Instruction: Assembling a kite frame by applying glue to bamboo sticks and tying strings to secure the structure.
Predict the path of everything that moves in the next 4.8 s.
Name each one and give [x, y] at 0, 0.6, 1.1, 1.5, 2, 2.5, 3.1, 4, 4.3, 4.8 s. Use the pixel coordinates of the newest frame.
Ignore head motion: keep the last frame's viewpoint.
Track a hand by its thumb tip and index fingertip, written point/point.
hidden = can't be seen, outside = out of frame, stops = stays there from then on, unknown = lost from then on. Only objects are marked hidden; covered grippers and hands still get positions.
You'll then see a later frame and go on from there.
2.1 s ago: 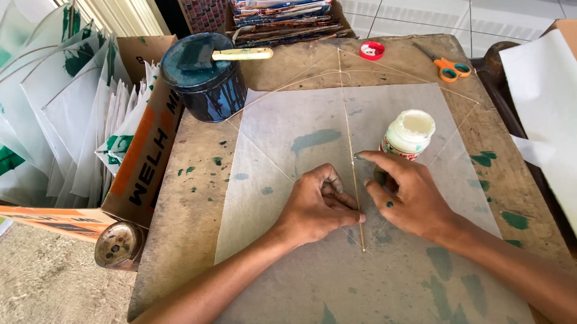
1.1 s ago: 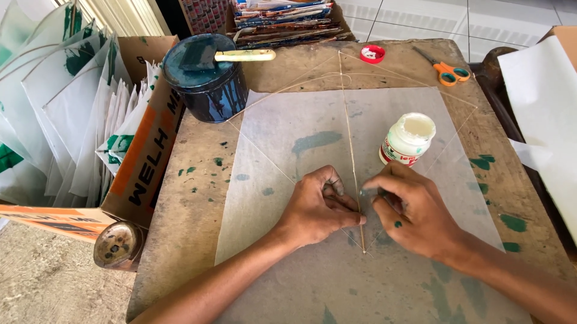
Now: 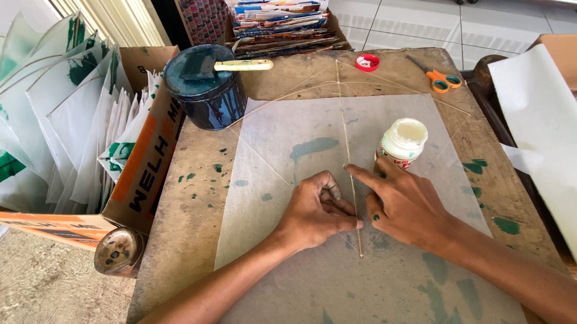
bamboo and string kite frame: [347, 147] [349, 146] [362, 124] [371, 124] [385, 123] [376, 92] [373, 60] [354, 48] [338, 39] [333, 40]
left hand: [367, 226]/[344, 203] [366, 226]/[343, 203] [367, 223]/[344, 205] [369, 222]/[352, 207] [375, 234]/[362, 218] [369, 223]/[354, 207] [333, 172]/[325, 162] [349, 181]/[347, 162] [344, 176]/[344, 162] [338, 170]/[340, 159]
right hand: [376, 195]/[349, 167] [385, 201]/[360, 176] [377, 205]/[380, 158] [379, 213]/[384, 163] [385, 221]/[395, 171] [375, 212]/[392, 167] [344, 162]/[364, 117] [352, 145]/[373, 96] [346, 141]/[366, 99] [343, 151]/[350, 119]

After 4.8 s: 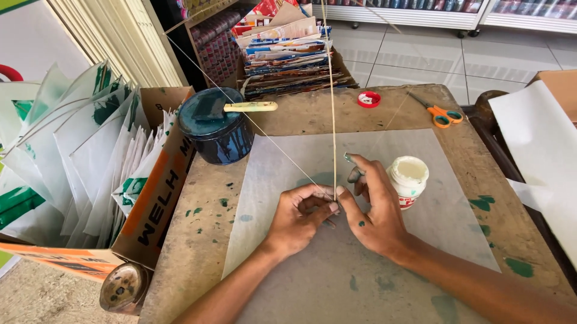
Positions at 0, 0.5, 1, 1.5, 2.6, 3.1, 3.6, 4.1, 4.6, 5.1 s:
bamboo and string kite frame: [331, 86] [328, 91] [338, 82] [337, 89] [337, 89] [335, 91] [334, 90] [348, 88] [331, 91] [331, 92]
right hand: [343, 188]/[349, 157] [341, 193]/[341, 159] [335, 194]/[341, 153] [336, 195]/[339, 157] [337, 196]/[340, 159] [338, 195]/[341, 158] [337, 194]/[341, 158] [338, 196]/[348, 154] [337, 196]/[338, 161] [336, 198]/[336, 173]

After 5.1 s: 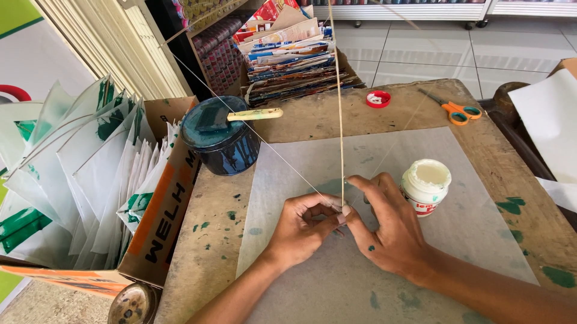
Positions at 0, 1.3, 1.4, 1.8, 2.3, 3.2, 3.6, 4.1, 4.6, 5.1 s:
bamboo and string kite frame: [339, 94] [329, 98] [329, 97] [329, 98] [339, 90] [325, 98] [335, 91] [336, 94] [336, 91] [326, 96]
left hand: [349, 216]/[350, 210] [341, 212]/[343, 197] [340, 210]/[343, 196] [339, 210]/[341, 195] [338, 210]/[341, 198] stops
right hand: [350, 206]/[349, 179] [350, 208]/[343, 184] [347, 207]/[344, 182] [347, 210]/[341, 188] [341, 212]/[339, 180] [345, 214]/[347, 175] [339, 217]/[336, 176] [342, 217]/[338, 176] [345, 215]/[343, 176] [347, 217]/[341, 183]

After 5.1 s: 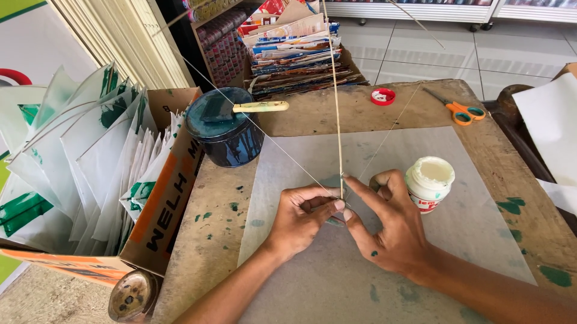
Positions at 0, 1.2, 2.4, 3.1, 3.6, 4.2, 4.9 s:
bamboo and string kite frame: [335, 90] [338, 91] [337, 100] [343, 100] [337, 101] stops
right hand: [351, 211]/[347, 178] [350, 212]/[349, 189] [404, 208]/[414, 182] [401, 204]/[419, 202] [407, 207]/[422, 172] [407, 207]/[430, 175] [395, 212]/[414, 175]

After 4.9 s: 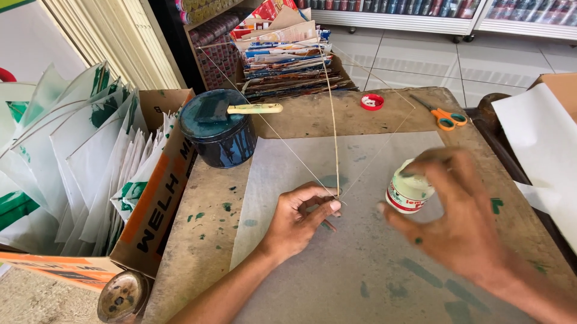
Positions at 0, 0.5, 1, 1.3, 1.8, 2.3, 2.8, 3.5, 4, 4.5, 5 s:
bamboo and string kite frame: [332, 104] [331, 113] [332, 116] [333, 112] [336, 108] [336, 112] [327, 121] [322, 122] stops
left hand: [338, 206]/[339, 200] [339, 206]/[340, 202] [341, 209]/[343, 200] [343, 210]/[346, 201] [342, 210]/[344, 204] [344, 211]/[345, 203] [345, 213]/[342, 206] [344, 215]/[342, 208] [342, 215]/[340, 207] [333, 197]/[336, 202] [329, 192]/[335, 183]
right hand: [386, 211]/[404, 175] [349, 228]/[347, 195] [347, 232]/[346, 202] [347, 234]/[342, 198] [345, 232]/[343, 195] [350, 221]/[369, 189] [352, 218]/[374, 196] [348, 222]/[372, 197] [346, 225]/[367, 201] [344, 223]/[359, 199] [341, 216]/[341, 202]

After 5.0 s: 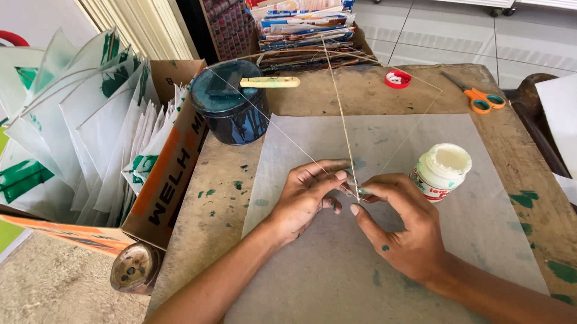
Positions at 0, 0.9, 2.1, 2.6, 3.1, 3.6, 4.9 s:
right hand: [358, 204]/[359, 189] [353, 208]/[359, 188] [349, 215]/[358, 170] [350, 215]/[356, 181] [354, 217]/[362, 198] [356, 215]/[363, 197] [355, 216]/[357, 210]

